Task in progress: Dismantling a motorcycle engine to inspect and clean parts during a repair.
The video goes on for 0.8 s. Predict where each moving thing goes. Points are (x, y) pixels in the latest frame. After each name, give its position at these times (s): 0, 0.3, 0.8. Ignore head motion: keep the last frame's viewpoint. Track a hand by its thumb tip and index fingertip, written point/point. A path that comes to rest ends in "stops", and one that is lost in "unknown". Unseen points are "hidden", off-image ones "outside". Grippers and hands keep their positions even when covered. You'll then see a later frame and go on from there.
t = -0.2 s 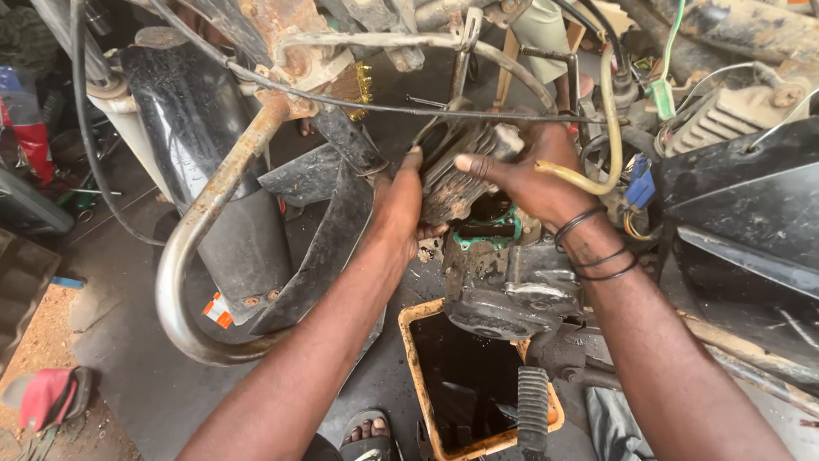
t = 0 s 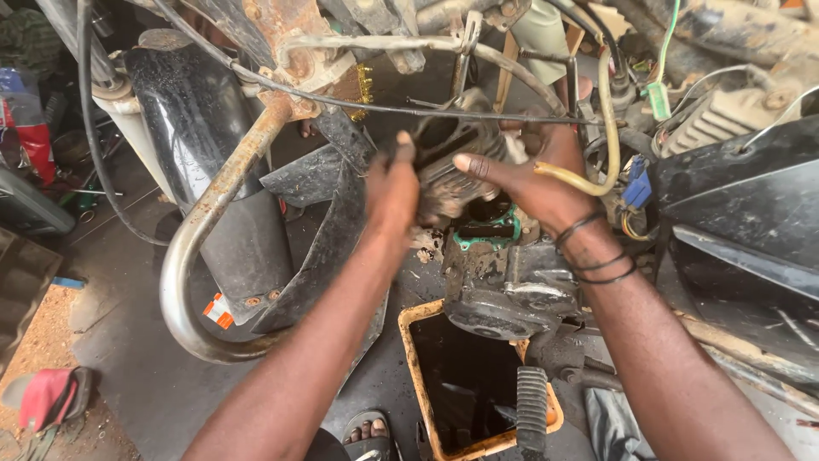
finned metal engine cylinder block: (456, 160) (453, 140) (428, 166)
left hand: (402, 142)/(397, 151) (404, 129)/(384, 127) (386, 154)/(378, 153)
right hand: (463, 167)/(494, 123) (461, 161)/(508, 112) (450, 189)/(475, 141)

